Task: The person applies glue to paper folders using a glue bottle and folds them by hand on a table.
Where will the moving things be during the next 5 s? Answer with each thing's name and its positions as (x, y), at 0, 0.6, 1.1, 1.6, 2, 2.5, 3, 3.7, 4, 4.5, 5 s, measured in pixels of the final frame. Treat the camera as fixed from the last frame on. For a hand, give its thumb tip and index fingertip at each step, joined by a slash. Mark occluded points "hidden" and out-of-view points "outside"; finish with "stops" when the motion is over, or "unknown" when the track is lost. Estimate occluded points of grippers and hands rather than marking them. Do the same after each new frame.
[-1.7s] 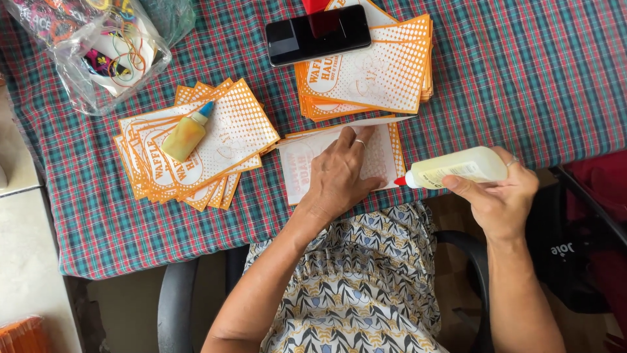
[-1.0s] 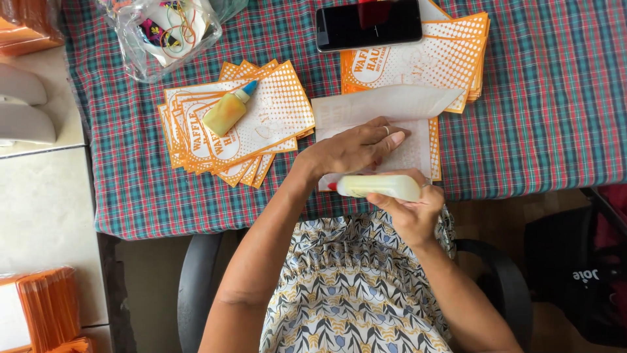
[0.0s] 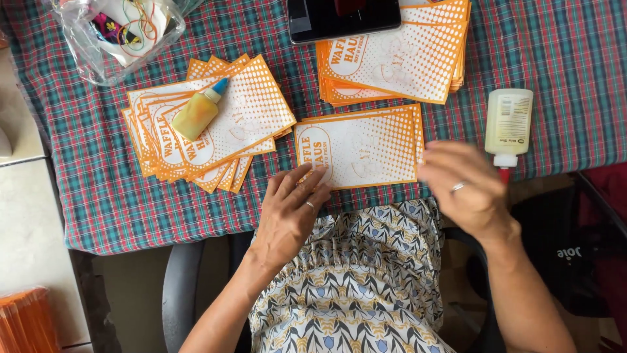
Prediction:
large glue bottle with red tip: (508, 127) (508, 127) (508, 127) (508, 127) (508, 127) (508, 127) (508, 127) (508, 127) (505, 134) (567, 141) (523, 140)
small yellow glue bottle with blue tip: (198, 113) (198, 113) (198, 113) (198, 113) (198, 113) (194, 109) (180, 112) (196, 122) stops
orange and white paper folder: (360, 148) (359, 147) (361, 148) (359, 148) (362, 147) (356, 183) (277, 115) (225, 126) stops
orange and white paper folder: hidden hidden hidden hidden hidden (334, 153) (334, 153) (351, 153) (356, 153) (367, 164) (364, 155)
left hand: (327, 191)/(330, 187) (325, 187)/(325, 180) (371, 165)/(368, 149) (311, 152)/(308, 118) (277, 160)/(281, 128) (218, 128)/(190, 102) (192, 120)/(158, 97) (331, 171)/(331, 160) (353, 183)/(353, 173) (346, 158)/(339, 160) (383, 164)/(382, 141)
right hand: (424, 165)/(419, 167) (407, 178)/(400, 161) (408, 181)/(405, 119) (410, 178)/(404, 118) (417, 181)/(408, 121) (377, 209)/(354, 198) (322, 148)/(300, 132) (497, 111)/(522, 88) (499, 135)/(521, 119) (552, 143)/(574, 129) (508, 146)/(549, 134)

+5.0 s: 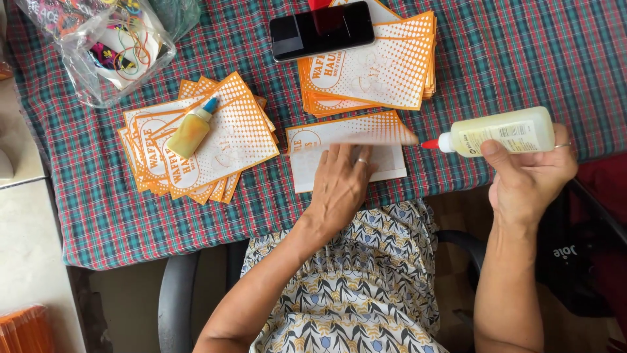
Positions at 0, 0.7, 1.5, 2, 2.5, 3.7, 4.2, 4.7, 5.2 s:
large glue bottle with red tip: (498, 134) (455, 118) (469, 156) (425, 170) (349, 175) (477, 126) stops
orange and white paper folder: (347, 152) (348, 151) (348, 151) (347, 152) (344, 151) (346, 150) (346, 151) (346, 150) (334, 196)
left hand: (371, 165)/(368, 143) (383, 163)/(365, 137) (384, 162)/(353, 158) (364, 143)/(362, 130) (351, 137)/(358, 156) (320, 188)/(322, 184) (364, 167)/(351, 149) (294, 173)/(292, 130) (196, 137)/(165, 110)
right hand: (485, 140)/(521, 127) (442, 123)/(471, 117) (458, 161)/(489, 157) (414, 177)/(441, 168) (349, 184)/(366, 167) (400, 169)/(396, 169) (394, 176)/(389, 115) (389, 178)/(387, 115) (379, 195)/(349, 191)

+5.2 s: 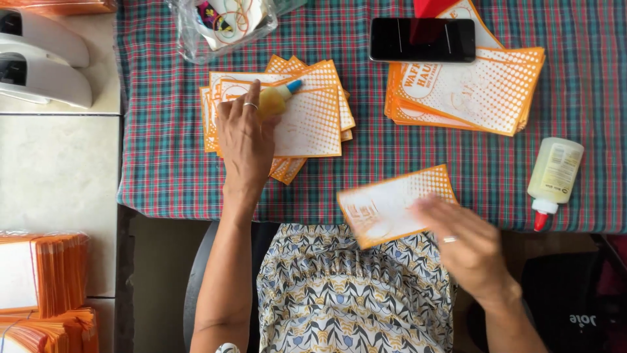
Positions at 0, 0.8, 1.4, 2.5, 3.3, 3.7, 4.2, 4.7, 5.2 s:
large glue bottle with red tip: (555, 176) (555, 176) (555, 176) (555, 176) (599, 176) (523, 168) (523, 152) (523, 202) (474, 212)
orange and white paper folder: (398, 206) (291, 118) stops
orange and white paper folder: (462, 94) (467, 84) (408, 176) (419, 172) (402, 163) (401, 163) (403, 163) (401, 164) (410, 157)
left hand: (271, 115)/(255, 82) (319, 120)/(301, 84) (407, 192)/(417, 170) (437, 171)/(440, 156) (433, 183)/(438, 145) (439, 195)/(438, 144) (443, 199)/(440, 145) (441, 199)/(439, 144) (440, 180)/(436, 172)
right hand: (447, 216)/(421, 205) (458, 134)/(462, 85) (482, 215)/(461, 183) (474, 195)/(444, 185) (567, 186)/(588, 170) (505, 176)/(527, 163) (496, 158)/(533, 136) (503, 209)/(521, 196) (454, 219)/(472, 204)

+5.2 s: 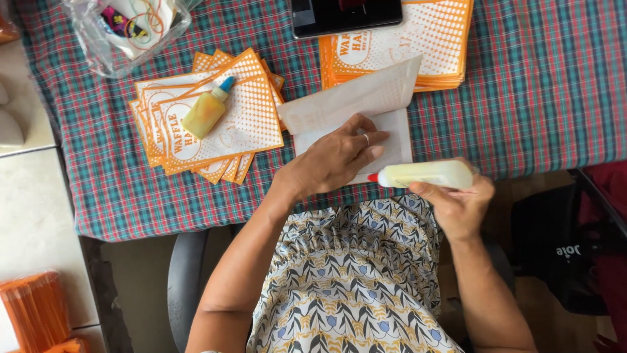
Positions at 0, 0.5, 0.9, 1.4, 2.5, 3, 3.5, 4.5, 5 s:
large glue bottle with red tip: (426, 176) (354, 181) (533, 111) (513, 114) stops
small yellow glue bottle with blue tip: (207, 112) (207, 112) (207, 112) (207, 112) (207, 112) (207, 112) (207, 112) (178, 95) (204, 103)
orange and white paper folder: (352, 132) (348, 131) (353, 134) (356, 148) (356, 148) (355, 149) (353, 148) (228, 114) (233, 108)
orange and white paper folder: (400, 41) (400, 41) (400, 41) (400, 41) (400, 41) (400, 41) (400, 41) (400, 41) (402, 54)
left hand: (383, 150)/(383, 141) (375, 124)/(372, 156) (401, 177)/(392, 159) (336, 203)/(353, 197) (331, 194)/(331, 184) (325, 150)/(330, 116) (375, 179)/(308, 118) (192, 105)/(146, 83) (270, 110)/(254, 82)
right hand: (412, 184)/(427, 167) (354, 193)/(360, 177) (536, 106)/(558, 102) (472, 137)/(468, 145) (406, 173)/(396, 125) (406, 177)/(398, 116) (427, 163)/(410, 113) (236, 168)/(234, 119) (414, 101)/(397, 82)

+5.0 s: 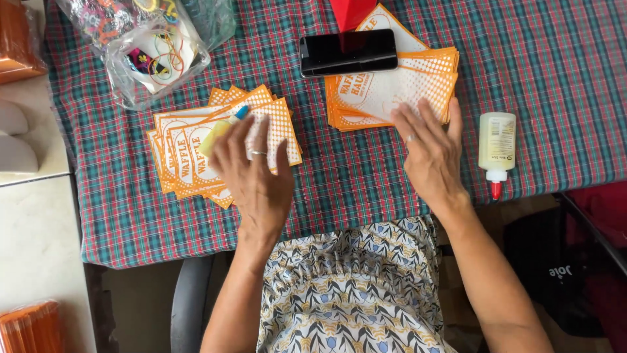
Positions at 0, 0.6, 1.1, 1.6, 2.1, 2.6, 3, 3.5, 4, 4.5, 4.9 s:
large glue bottle with red tip: (497, 147) (497, 147) (497, 147) (497, 147) (484, 146) (461, 149) (462, 151) (476, 183) (401, 206) (470, 170) (483, 155)
orange and white paper folder: (396, 92) (359, 168) (367, 169) (360, 174) (357, 166) (357, 169) (357, 171) (357, 171) (358, 172) stops
left hand: (279, 141)/(268, 117) (356, 182)/(359, 164) (363, 168)/(362, 156) (389, 181)/(384, 163) (401, 186)/(387, 140) (401, 187)/(387, 139) (401, 187)/(387, 139) (401, 187)/(387, 139) (379, 166)/(387, 158) (381, 187)/(390, 180) (353, 222)/(362, 217)
right hand: (408, 133)/(393, 116) (438, 178)/(421, 163) (419, 179)/(399, 178) (486, 150)/(526, 125) (475, 156)/(490, 142) (451, 156)/(469, 139) (453, 157)/(471, 142) (464, 191)/(481, 177) (390, 212)/(402, 200) (462, 177)/(485, 150) (491, 146)/(510, 126)

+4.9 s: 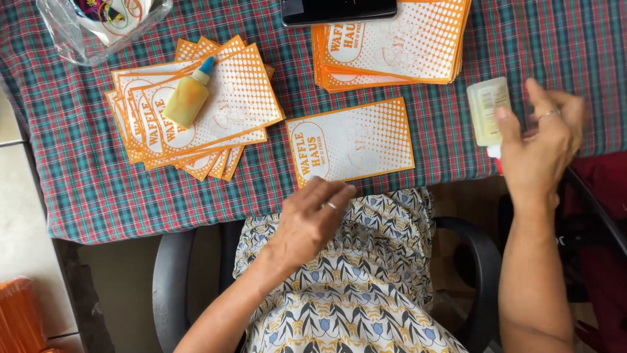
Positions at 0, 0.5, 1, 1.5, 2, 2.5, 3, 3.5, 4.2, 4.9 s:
large glue bottle with red tip: (491, 116) (491, 116) (491, 116) (491, 116) (491, 116) (491, 116) (491, 116) (491, 116) (491, 116) (508, 115)
small yellow glue bottle with blue tip: (188, 98) (188, 98) (188, 98) (188, 98) (188, 98) (110, 73) (200, 93) (197, 101) stops
orange and white paper folder: (351, 142) (347, 141) (351, 140) (349, 141) (346, 146) (266, 99) (226, 103) stops
orange and white paper folder: (392, 41) (392, 41) (392, 41) (392, 41) (392, 41) (392, 41) (394, 44) (354, 146) (364, 143) (354, 139)
left hand: (342, 193)/(352, 188) (323, 184)/(328, 172) (336, 183)/(328, 174) (330, 147)/(312, 113) (239, 112)/(222, 80) (131, 87)/(80, 65) (232, 107)/(185, 74) (340, 152)/(348, 135) (358, 138)/(356, 133) (390, 151)/(387, 112)
right hand: (500, 108)/(524, 83) (405, 165)/(401, 159) (389, 159)/(386, 103) (402, 159)/(400, 99) (341, 203)/(337, 153) (297, 123)/(269, 106) (374, 90)/(368, 45) (378, 180)/(354, 162) (422, 155)/(399, 152) (489, 132)/(523, 102)

